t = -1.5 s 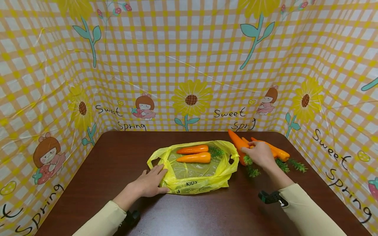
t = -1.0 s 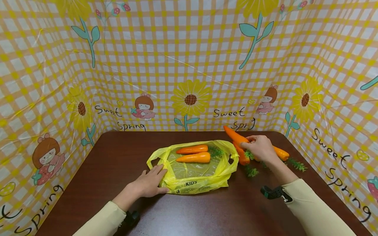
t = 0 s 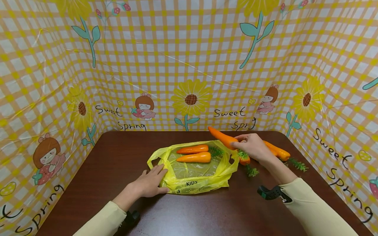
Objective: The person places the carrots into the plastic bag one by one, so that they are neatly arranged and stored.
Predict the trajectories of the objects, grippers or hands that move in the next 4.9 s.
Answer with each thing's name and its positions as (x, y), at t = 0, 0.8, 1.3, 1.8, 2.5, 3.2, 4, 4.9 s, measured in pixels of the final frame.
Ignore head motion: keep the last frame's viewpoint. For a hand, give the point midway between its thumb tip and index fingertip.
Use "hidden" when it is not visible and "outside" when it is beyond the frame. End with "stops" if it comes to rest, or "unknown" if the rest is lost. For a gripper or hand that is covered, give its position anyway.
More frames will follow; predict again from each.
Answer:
orange carrot with green leaves: (224, 139) (206, 148) (198, 156) (195, 163) (195, 172) (193, 173) (197, 166) (197, 166)
right hand: (240, 142) (224, 149) (217, 156) (212, 162) (215, 166) (214, 172) (222, 167) (217, 164)

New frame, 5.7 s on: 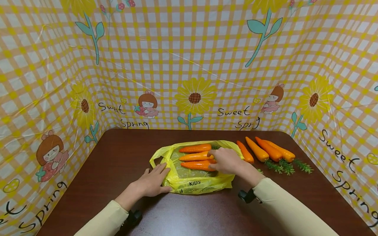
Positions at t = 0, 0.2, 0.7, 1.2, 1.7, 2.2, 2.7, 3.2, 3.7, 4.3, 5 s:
orange carrot with green leaves: (245, 152) (245, 152) (245, 152) (245, 152) (245, 152) (245, 152) (245, 152) (244, 151) (244, 151) (244, 151) (242, 142)
right hand: (218, 161) (219, 156) (238, 143) (250, 140) (256, 144) (256, 149) (255, 150) (255, 154) (255, 160) (256, 160) (256, 151)

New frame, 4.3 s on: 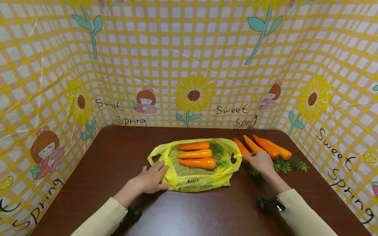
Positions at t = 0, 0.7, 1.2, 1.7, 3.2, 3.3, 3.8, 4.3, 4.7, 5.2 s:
orange carrot with green leaves: (242, 149) (241, 140) (241, 135) (237, 131) (218, 138) (215, 138) (207, 146) (201, 155) (200, 162) (198, 168)
right hand: (254, 158) (255, 149) (255, 141) (253, 137) (235, 141) (233, 142) (225, 148) (221, 154) (219, 161) (218, 166)

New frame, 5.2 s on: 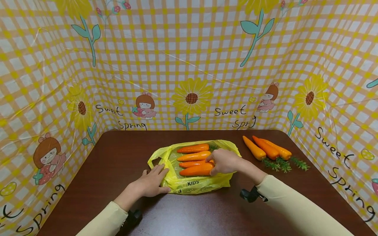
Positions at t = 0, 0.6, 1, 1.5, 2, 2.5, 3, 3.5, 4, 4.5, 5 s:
right hand: (217, 168) (218, 167) (217, 170) (220, 164) (227, 152) (239, 141) (246, 137) (252, 137) (257, 138) (261, 141) (264, 146)

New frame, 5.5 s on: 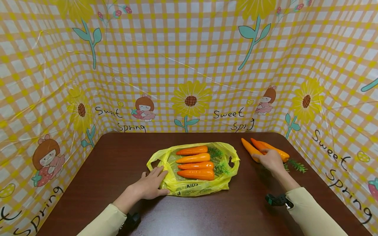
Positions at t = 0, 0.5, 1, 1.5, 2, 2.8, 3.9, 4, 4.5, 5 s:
yellow-orange carrot with green leaves: (252, 150) (253, 150) (254, 150) (256, 151) (254, 152) (250, 150) (241, 143) (239, 142) (232, 141) (224, 139)
right hand: (265, 151) (266, 154) (268, 160) (268, 161) (266, 157) (266, 154) (257, 147) (256, 147) (250, 144) (244, 143)

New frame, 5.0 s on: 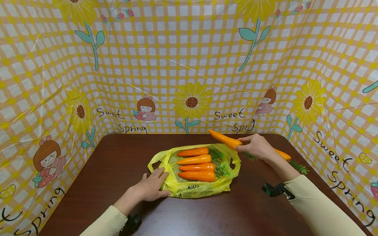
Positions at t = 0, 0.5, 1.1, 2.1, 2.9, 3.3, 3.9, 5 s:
yellow-orange carrot with green leaves: (227, 140) (219, 141) (212, 143) (201, 149) (196, 151) (195, 151) (194, 152) (192, 152)
right hand: (245, 144) (237, 145) (231, 145) (221, 149) (216, 149) stops

